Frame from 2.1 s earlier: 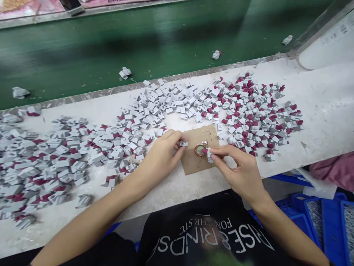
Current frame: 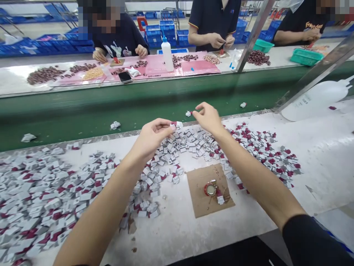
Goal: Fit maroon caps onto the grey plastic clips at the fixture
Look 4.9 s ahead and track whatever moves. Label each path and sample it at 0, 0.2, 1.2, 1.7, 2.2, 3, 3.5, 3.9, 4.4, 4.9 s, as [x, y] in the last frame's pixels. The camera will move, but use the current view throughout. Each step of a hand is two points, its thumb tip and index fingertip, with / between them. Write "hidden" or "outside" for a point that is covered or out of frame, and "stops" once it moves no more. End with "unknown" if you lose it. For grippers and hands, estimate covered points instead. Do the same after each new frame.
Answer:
grey plastic clip: [172, 127] [168, 118] [102, 133] stops
grey piece with maroon cap: [178, 125] [173, 115] [105, 131] stops
grey piece with maroon cap: [188, 114] [194, 122] [245, 185] [241, 200] [240, 195] [222, 193] [238, 178] [235, 175] [221, 173] [148, 128]
grey plastic clip: hidden hidden hidden hidden [206, 151] [205, 190] [221, 176] [226, 171] [216, 172] [140, 131]
left hand: [181, 129]/[175, 127] [176, 120]/[169, 117] [182, 127]/[181, 122] [190, 143]/[192, 143] [199, 148]/[198, 146] [201, 190]/[207, 190] [224, 179]/[221, 173] [232, 178]/[226, 169] [219, 176]/[219, 171] [162, 133]/[154, 129]
right hand: [193, 114]/[194, 113] [183, 113]/[183, 112] [238, 187]/[246, 187] [244, 203]/[242, 200] [244, 199]/[241, 198] [225, 193]/[222, 194] [238, 177]/[238, 174] [236, 173]/[236, 171] [220, 173]/[221, 170] [176, 118]/[175, 115]

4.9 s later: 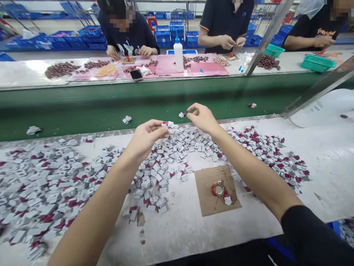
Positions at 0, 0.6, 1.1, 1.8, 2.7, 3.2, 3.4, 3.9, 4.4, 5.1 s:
grey piece with maroon cap: [169, 124] [187, 113] [125, 126] stops
grey plastic clip: [164, 126] [184, 113] [124, 129] stops
grey piece with maroon cap: [182, 115] [204, 120] [220, 146] [252, 199] [236, 195] [237, 194] [242, 189] [257, 176] [238, 164] [191, 114]
grey plastic clip: hidden hidden hidden hidden [237, 181] [246, 184] [256, 182] [280, 182] [255, 166] [188, 114]
grey piece with maroon cap: [252, 106] [252, 106] [252, 106] [252, 106] [252, 106] [252, 106] [252, 106] [252, 106] [252, 106] [197, 105]
left hand: [175, 130]/[167, 127] [188, 117]/[183, 112] unknown
right hand: [187, 117]/[186, 114] [206, 121]/[202, 121] [252, 205]/[242, 202] [254, 208]/[248, 205] [234, 196]/[229, 195] [234, 194]/[229, 194] [237, 187]/[233, 186] [242, 172]/[242, 170] [224, 163]/[222, 160] [196, 111]/[193, 107]

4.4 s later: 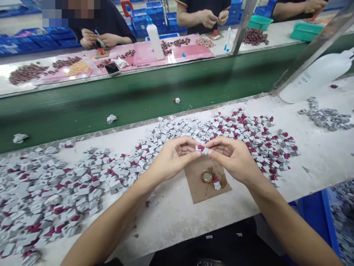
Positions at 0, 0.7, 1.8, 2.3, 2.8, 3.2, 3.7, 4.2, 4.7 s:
grey piece with maroon cap: [203, 149] [158, 97] [135, 115] stops
grey plastic clip: [197, 149] [153, 99] [131, 117] stops
grey piece with maroon cap: [176, 100] [177, 92] [237, 177] [219, 177] [217, 176] [232, 164] [234, 160] [229, 154] [192, 101]
grey plastic clip: hidden hidden hidden [201, 153] [203, 159] [212, 156] [225, 157] [223, 153] [193, 123]
left hand: [205, 153]/[202, 150] [171, 110]/[164, 108] [190, 143]/[195, 143] [196, 155]/[199, 153] [202, 164]/[202, 159] [210, 160]/[209, 155] [223, 161]/[221, 156] [225, 162]/[222, 158] [188, 108]/[187, 105]
right hand: [205, 150]/[204, 148] [178, 100]/[174, 96] [244, 184]/[239, 184] [221, 180]/[214, 179] [219, 178]/[212, 178] [230, 165]/[229, 162] [232, 160]/[231, 157] [227, 159]/[225, 157] [245, 157]/[241, 153]

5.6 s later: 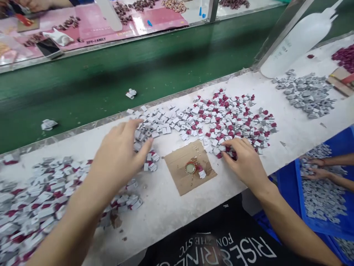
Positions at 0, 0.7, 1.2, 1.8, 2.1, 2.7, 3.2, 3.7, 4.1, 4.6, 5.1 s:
grey piece with maroon cap: [222, 150] [217, 166] [217, 169] [216, 163] [213, 165] [205, 168] [208, 166] [195, 176] [193, 174] [197, 170] [196, 170]
grey plastic clip: hidden [160, 158] [162, 162] [164, 171] [161, 171] [154, 171] stops
grey plastic clip: hidden hidden hidden hidden hidden hidden [168, 165] [168, 172] [166, 175] [178, 179] [182, 177]
left hand: [150, 138]/[142, 121] [160, 162]/[159, 158] [165, 165]/[162, 164] [163, 173]/[167, 166] [159, 176]/[162, 169] [145, 156]/[147, 148] [170, 164]/[171, 158] [174, 168]/[179, 159] [179, 171]/[179, 162] [196, 170]/[195, 163] [202, 170]/[198, 164]
right hand: [225, 150]/[222, 147] [220, 162]/[218, 158] [224, 160]/[220, 160] [222, 161]/[219, 157] [218, 165]/[217, 158] [213, 164]/[213, 161] [213, 161]/[215, 160] [203, 171]/[200, 172] [204, 171]/[199, 173] [205, 165]/[208, 162] [203, 167]/[205, 164]

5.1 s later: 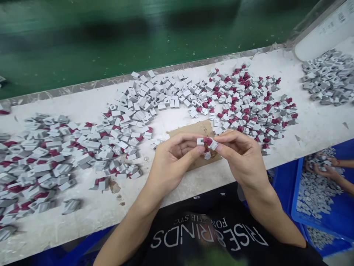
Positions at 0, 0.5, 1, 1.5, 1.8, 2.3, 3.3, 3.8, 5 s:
grey piece with maroon cap: [210, 143] [209, 138] outside hidden hidden hidden hidden hidden hidden
grey plastic clip: [200, 141] [208, 134] [109, 82] hidden hidden hidden hidden hidden hidden
grey piece with maroon cap: hidden hidden hidden [231, 120] [223, 117] [225, 141] [219, 151] [203, 148] [220, 127]
grey plastic clip: hidden hidden hidden hidden hidden hidden [181, 137] [180, 141] [207, 124]
left hand: [213, 146]/[208, 141] [214, 143]/[212, 139] [159, 56]/[156, 48] [159, 61]/[146, 50] [156, 86]/[152, 85] [159, 90]/[157, 89] [183, 139]/[186, 136] [185, 144]/[184, 134] [216, 131]/[214, 126]
right hand: [213, 144]/[216, 142] [211, 140]/[209, 136] [223, 119]/[219, 119] [225, 120]/[221, 116] [224, 121]/[220, 120] [227, 150]/[222, 148] [225, 156]/[221, 156] [210, 150]/[201, 151] [222, 129]/[222, 128]

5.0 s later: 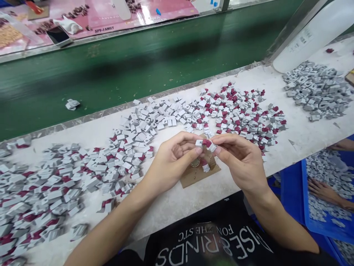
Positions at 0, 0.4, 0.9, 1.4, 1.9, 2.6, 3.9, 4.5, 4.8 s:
grey piece with maroon cap: [210, 145] [206, 147] [181, 96] [176, 76] [167, 74] stops
grey plastic clip: [199, 143] [199, 146] [177, 99] [170, 87] [164, 77] stops
grey piece with maroon cap: hidden hidden hidden hidden [223, 136] [225, 152] [221, 160] [197, 163] [196, 163]
grey plastic clip: hidden hidden hidden hidden hidden hidden [188, 156] [189, 166] [184, 165]
left hand: [208, 148]/[206, 143] [208, 152]/[207, 147] [185, 102]/[181, 100] [174, 81]/[173, 79] [172, 88]/[166, 79] [189, 132]/[191, 128] [195, 160]/[196, 156] [201, 167]/[202, 161] [196, 164]/[200, 162]
right hand: [213, 146]/[212, 145] [208, 151]/[206, 147] [227, 120]/[224, 116] [222, 115]/[220, 117] [222, 139]/[218, 136] [220, 157]/[223, 162] [220, 165]/[222, 161] [206, 171]/[197, 169] [203, 171]/[200, 163]

